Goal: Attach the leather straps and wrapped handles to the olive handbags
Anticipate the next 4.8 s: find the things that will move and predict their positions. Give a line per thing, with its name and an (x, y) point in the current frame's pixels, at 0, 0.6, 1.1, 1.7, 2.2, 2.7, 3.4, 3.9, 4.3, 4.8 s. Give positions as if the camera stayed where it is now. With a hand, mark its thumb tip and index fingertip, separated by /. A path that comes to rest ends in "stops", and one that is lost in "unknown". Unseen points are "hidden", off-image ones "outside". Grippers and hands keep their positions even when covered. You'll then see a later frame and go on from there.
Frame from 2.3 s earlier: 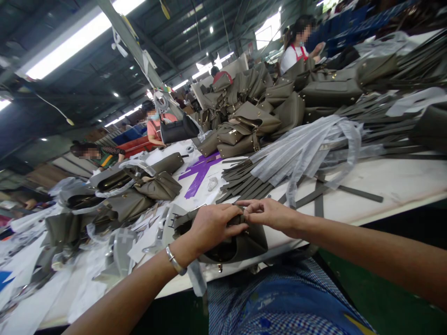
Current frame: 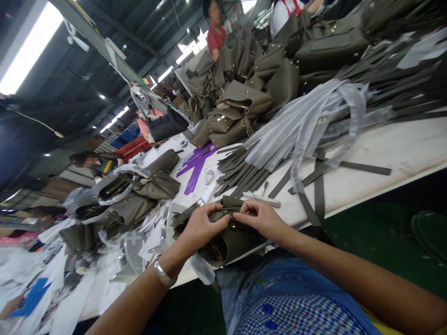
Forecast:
olive leather handbag: (223, 234) (226, 233) (222, 237) (215, 241) (213, 242) (215, 239) (205, 250) (200, 248) stops
plastic-wrapped olive handle strap: (201, 268) (197, 270) (190, 278) (182, 288) (184, 285) (186, 282) (183, 257) (143, 246) (138, 218) (157, 200)
white-handled hand tool: (262, 199) (254, 199) (267, 183) (248, 231) (243, 232) (265, 185) hidden hidden hidden hidden
left hand: (229, 217)/(227, 215) (228, 216)/(225, 213) (226, 219)/(227, 216) (227, 221)/(227, 216) (225, 226)/(227, 219) (225, 224)/(227, 211) (189, 226)/(202, 222) (128, 260)/(146, 261) (115, 257)/(134, 259) (149, 217)/(148, 205)
right hand: (234, 215)/(244, 219) (261, 201)/(261, 198) (264, 193)/(262, 186) (235, 235)/(248, 249) (228, 236)/(247, 251) (251, 191)/(259, 203) (202, 230)/(191, 212) (148, 261)/(124, 224) (163, 201)/(150, 175) (165, 196)/(170, 181)

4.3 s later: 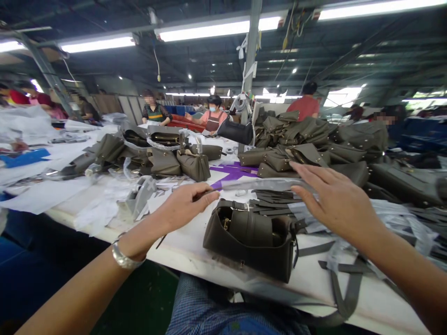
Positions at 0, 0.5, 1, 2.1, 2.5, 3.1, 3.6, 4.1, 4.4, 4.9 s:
olive leather handbag: (250, 240) (250, 240) (250, 240) (254, 244) (255, 245) (256, 247) (255, 245) (251, 245) stops
plastic-wrapped olive handle strap: (258, 184) (260, 182) (298, 214) (245, 185) (249, 194) (252, 189) (254, 185) (277, 196) (282, 194) (276, 196)
left hand: (223, 195)/(216, 206) (243, 187)/(242, 178) (244, 201)/(249, 191) (234, 195)/(235, 186) (211, 184)/(216, 179) (246, 200)/(247, 192) (258, 199)/(256, 201) (266, 202)/(260, 207) (266, 212)/(258, 215) (259, 205)/(263, 196)
right hand: (291, 189)/(289, 165) (284, 186)/(277, 177) (281, 190)/(271, 195) (246, 183)/(242, 196) (254, 194)/(254, 202) unknown

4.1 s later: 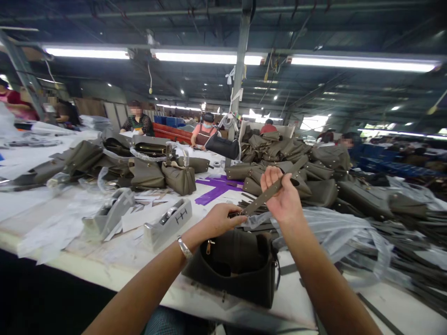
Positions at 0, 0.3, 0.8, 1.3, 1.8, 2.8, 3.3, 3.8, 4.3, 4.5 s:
olive leather handbag: (232, 266) (233, 267) (232, 267) (229, 268) (231, 267) (229, 267) (232, 267) (231, 268) (230, 270) (232, 275)
plastic-wrapped olive handle strap: (257, 212) (262, 211) (257, 213) (252, 216) (254, 219) (254, 220) (252, 229) (250, 231) (253, 235) (258, 237)
left hand: (248, 219)/(242, 224) (248, 229)/(240, 232) (241, 221)/(245, 212) (239, 217)/(243, 204) (240, 219)/(243, 205) (236, 229)/(242, 204) (225, 218)/(225, 207) (223, 218)/(220, 210) (223, 221)/(220, 212) (229, 228)/(227, 217)
right hand: (288, 165)/(277, 170) (299, 159)/(290, 164) (249, 205)/(245, 205) (246, 206)/(241, 212) (245, 209)/(242, 219) (247, 205)/(239, 205) (291, 177)/(275, 176) (260, 200)/(278, 213) (261, 202)/(276, 216) (247, 210)/(258, 221)

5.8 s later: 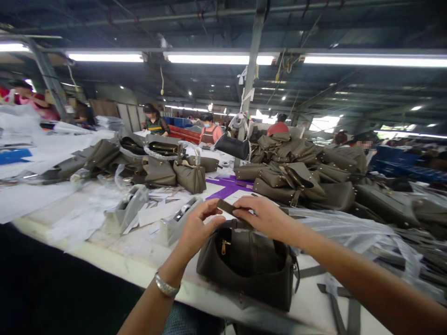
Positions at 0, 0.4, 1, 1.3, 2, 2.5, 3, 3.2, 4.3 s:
olive leather handbag: (247, 267) (246, 271) (244, 269) (245, 271) (246, 270) (242, 271) (246, 271) (247, 268) (261, 273)
plastic-wrapped olive handle strap: (241, 216) (254, 233) (243, 233) (248, 237) (238, 231) (235, 234) (232, 226) (239, 215) (270, 193)
left hand: (227, 217)/(226, 206) (237, 234)/(238, 222) (228, 233)/(224, 224) (228, 234)/(223, 226) (229, 232)/(223, 225) (219, 228)/(215, 221) (187, 231)/(186, 222) (233, 226)/(235, 216) (254, 225)/(256, 232)
right hand: (234, 213)/(233, 217) (238, 204)/(242, 218) (234, 223)/(247, 232) (231, 223)/(242, 232) (232, 226)/(230, 223) (231, 244)/(233, 231) (233, 230)/(228, 221) (243, 224)/(237, 211) (268, 201)/(250, 209)

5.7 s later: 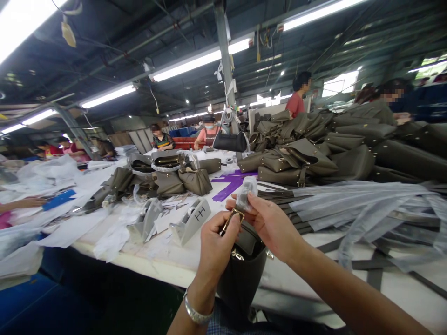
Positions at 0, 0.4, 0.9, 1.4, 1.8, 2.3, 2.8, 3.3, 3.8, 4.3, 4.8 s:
olive leather handbag: (243, 268) (243, 272) (242, 257) (243, 254) (247, 253) (252, 254) (251, 253) (251, 253) (255, 250) (254, 255) (259, 251)
plastic-wrapped olive handle strap: (247, 189) (249, 188) (245, 180) (242, 179) (246, 177) (247, 177) (245, 179) (246, 177) (248, 177) (251, 182) (252, 175)
left hand: (237, 216)/(239, 230) (236, 213)/(232, 207) (224, 214)/(229, 210) (227, 219)/(230, 206) (233, 220)/(239, 213) (230, 211)/(232, 204) (232, 211)/(237, 210) (231, 219)/(233, 215) (237, 226)/(244, 221) (233, 235)/(236, 229) (252, 231)/(249, 232)
right hand: (248, 193)/(235, 199) (241, 213)/(229, 207) (230, 238)/(221, 226) (232, 237)/(232, 211) (235, 234)/(237, 205) (239, 234)/(240, 206) (241, 236)/(235, 241) (242, 236)/(244, 207) (243, 234)/(242, 209) (244, 252)/(244, 215) (262, 221)/(258, 205)

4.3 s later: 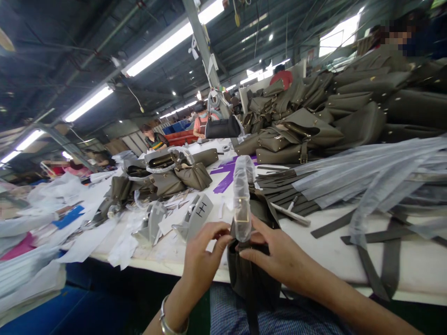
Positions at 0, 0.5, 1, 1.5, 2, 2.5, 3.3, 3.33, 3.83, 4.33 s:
olive leather handbag: (254, 253) (261, 246) (275, 238) (274, 237) (274, 234) (254, 225) (262, 228) (262, 227) (253, 222) (252, 223)
plastic-wrapped olive handle strap: (242, 172) (243, 164) (269, 162) (256, 170) (259, 171) (212, 164) (234, 161) (234, 161) (236, 164) (236, 168)
white-handled hand tool: (291, 215) hidden hidden hidden hidden (291, 213) (322, 237) (318, 238) (291, 237) (281, 246)
left hand: (229, 235)/(232, 227) (252, 224)/(249, 225) (279, 230)/(280, 235) (279, 237)/(278, 240) (281, 240)/(281, 234) (236, 217)/(234, 209) (265, 217)/(267, 220) (265, 217)/(267, 220) (265, 219)/(266, 221) (264, 222)/(267, 223)
right hand: (244, 251)/(239, 209) (260, 213)/(254, 196) (284, 253)/(282, 258) (281, 248)/(283, 261) (283, 250)/(290, 265) (295, 227)/(293, 223) (296, 231)/(291, 232) (292, 233)/(286, 234) (277, 235)/(272, 235) (274, 243)/(263, 236)

